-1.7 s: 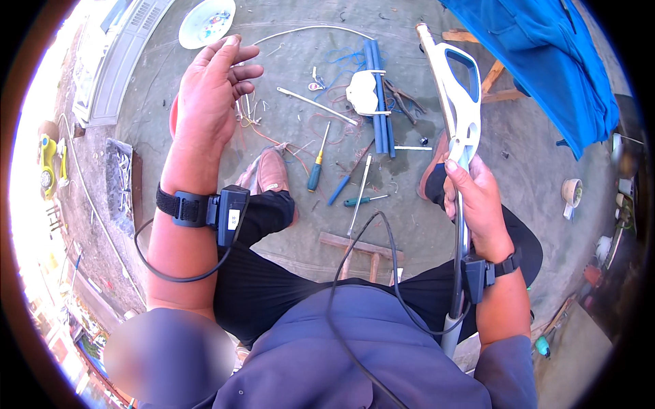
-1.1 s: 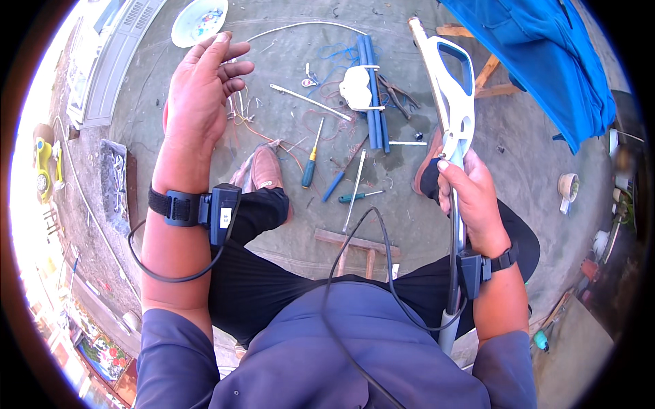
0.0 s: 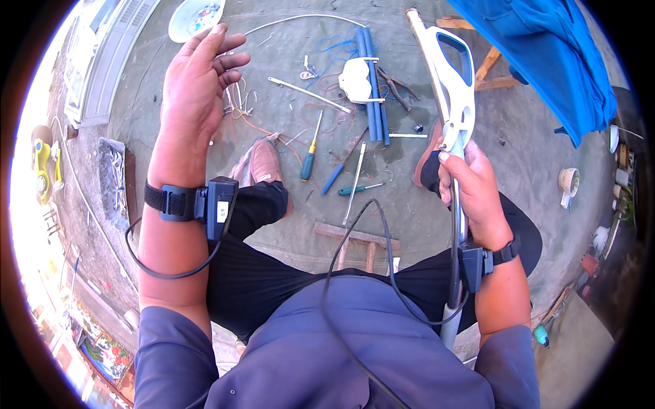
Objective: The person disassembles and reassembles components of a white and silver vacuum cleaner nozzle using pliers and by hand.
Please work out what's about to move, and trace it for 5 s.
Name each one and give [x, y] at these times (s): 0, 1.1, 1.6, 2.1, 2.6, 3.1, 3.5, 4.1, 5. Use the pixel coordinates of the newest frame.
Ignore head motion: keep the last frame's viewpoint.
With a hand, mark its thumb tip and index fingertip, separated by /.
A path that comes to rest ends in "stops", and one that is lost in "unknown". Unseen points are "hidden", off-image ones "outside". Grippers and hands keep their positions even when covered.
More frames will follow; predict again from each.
steel pole with white and blue handle: [456, 143] [468, 150] [476, 141] [467, 107] [474, 108] [487, 125] [486, 125] [481, 119] [466, 135]
small metal bolt: hidden hidden [309, 197] [315, 186] [320, 176] [328, 166] [328, 165] [327, 164] [344, 108]
left hand: [217, 31]/[227, 28] [311, 82]/[304, 77] [298, 214]/[299, 212] [307, 211]/[307, 212] [326, 178]/[325, 184] [334, 171]/[332, 177] [335, 169]/[333, 176] [333, 168]/[331, 175] [354, 110]/[350, 110]
right hand: [445, 154]/[442, 147] [460, 158]/[449, 144] [470, 155]/[462, 145] [454, 114]/[451, 115] [462, 114]/[458, 116] [471, 130]/[472, 124] [470, 127]/[472, 126] [469, 122]/[467, 124] [460, 141]/[451, 131]

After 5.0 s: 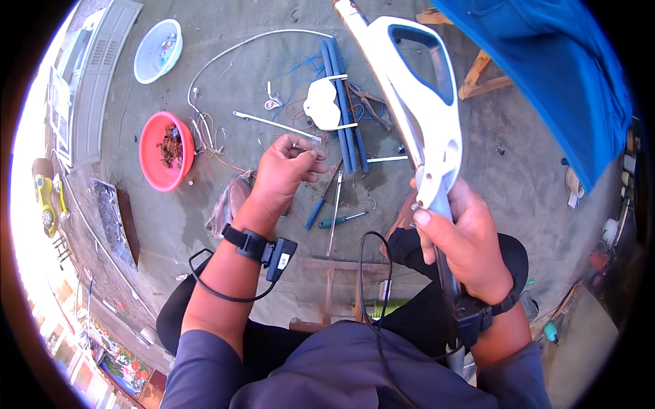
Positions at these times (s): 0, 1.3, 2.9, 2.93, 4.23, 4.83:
steel pole with white and blue handle: [434, 199] [340, 242] [439, 196] [436, 197] [430, 186] [404, 197]
long flat metal linkage rod: [277, 125] [277, 125] [277, 125] [275, 122] [367, 322] [357, 301]
left hand: [313, 152]/[312, 151] [314, 256]/[300, 250] [324, 151]/[320, 150] [325, 151]/[321, 150] [354, 316]/[354, 313] [259, 219]/[269, 190]
right hand: [421, 214]/[416, 190] [331, 268]/[345, 234] [426, 214]/[428, 194] [426, 214]/[427, 194] [409, 209]/[406, 179] [375, 228]/[384, 198]

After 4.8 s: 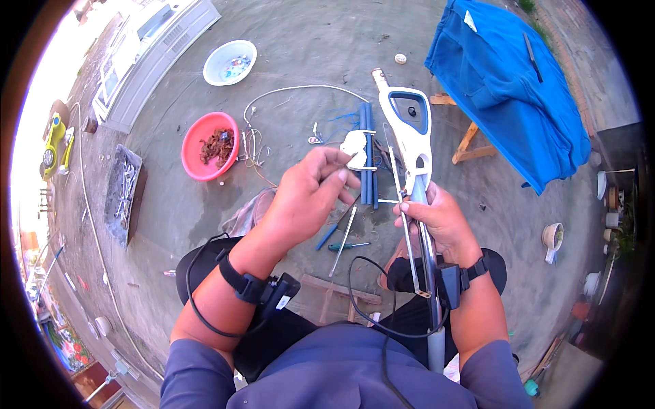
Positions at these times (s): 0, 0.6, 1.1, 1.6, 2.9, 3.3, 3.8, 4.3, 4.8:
steel pole with white and blue handle: [420, 186] [399, 198] [394, 199] [394, 199] [392, 208] [391, 210] [392, 210] stops
long flat metal linkage rod: [403, 220] [382, 226] [379, 229] [381, 231] [387, 244] [385, 244] [379, 239] [370, 204] [378, 205]
small metal bolt: hidden [354, 148] [350, 150] [350, 153] [356, 168] [355, 166] [341, 163] hidden hidden
left hand: [343, 172]/[348, 162] [348, 152]/[349, 151] [344, 152]/[343, 152] [344, 149]/[343, 150] [348, 170]/[348, 167] [348, 169]/[348, 167] [337, 163]/[344, 155] [346, 217]/[357, 219] [357, 215]/[364, 219]
right hand: [403, 202]/[405, 191] [386, 219]/[388, 203] [382, 221]/[386, 203] [380, 222]/[385, 205] [378, 229]/[381, 211] stops

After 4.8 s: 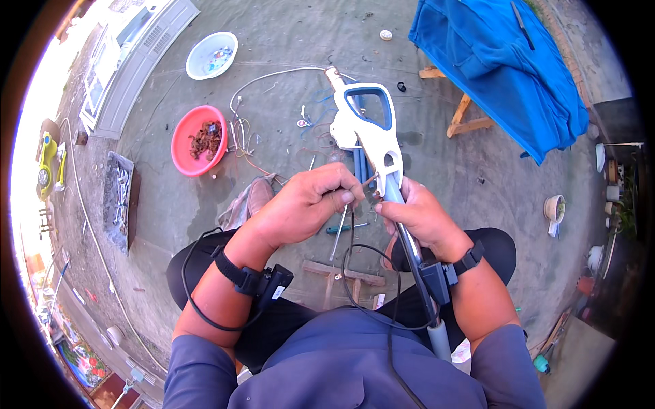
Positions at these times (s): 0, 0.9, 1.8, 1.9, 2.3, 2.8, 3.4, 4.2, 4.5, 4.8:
steel pole with white and blue handle: [392, 186] [399, 181] [394, 185] [393, 185] [384, 191] [379, 195] [374, 197] [360, 195] [347, 180] [331, 183]
long flat metal linkage rod: [367, 182] [334, 165] [373, 178] [372, 177] hidden hidden hidden hidden hidden [328, 152]
left hand: [348, 195]/[356, 198] [311, 187]/[321, 181] [346, 192]/[360, 182] [345, 190]/[359, 180] [352, 190]/[362, 182] [356, 187]/[348, 176] [356, 189]/[353, 190] [353, 187]/[343, 188] [335, 177]/[334, 173] [314, 173]/[310, 171]
right hand: [378, 207]/[375, 194] [386, 197]/[386, 188] [382, 206]/[379, 196] [382, 206]/[379, 198] [373, 213]/[373, 201] [369, 216]/[371, 208] [368, 216]/[374, 210] [360, 210]/[364, 201] [346, 183]/[335, 186] [381, 160]/[369, 172]

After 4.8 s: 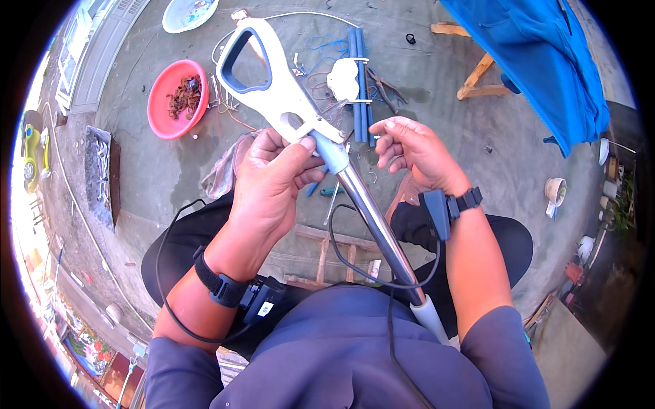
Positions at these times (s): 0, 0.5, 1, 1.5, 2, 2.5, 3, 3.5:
steel pole with white and blue handle: [330, 151] [296, 160] [291, 156] [323, 144] [347, 140] [349, 137] [353, 136] [355, 135]
long flat metal linkage rod: [327, 111] [307, 107] [301, 104] [326, 83] [351, 84] hidden hidden hidden
left hand: [308, 138]/[303, 135] [273, 149]/[272, 134] [271, 146]/[269, 135] [293, 131]/[295, 116] [320, 127]/[318, 112] [327, 123]/[323, 118] [331, 123]/[325, 115] [337, 121]/[331, 122]
right hand: [391, 122]/[375, 134] [361, 170]/[364, 166] [357, 167]/[360, 165] [387, 108]/[386, 105] [369, 109]/[356, 91] [359, 107]/[347, 92] [362, 106]/[346, 90] [365, 104]/[358, 91]

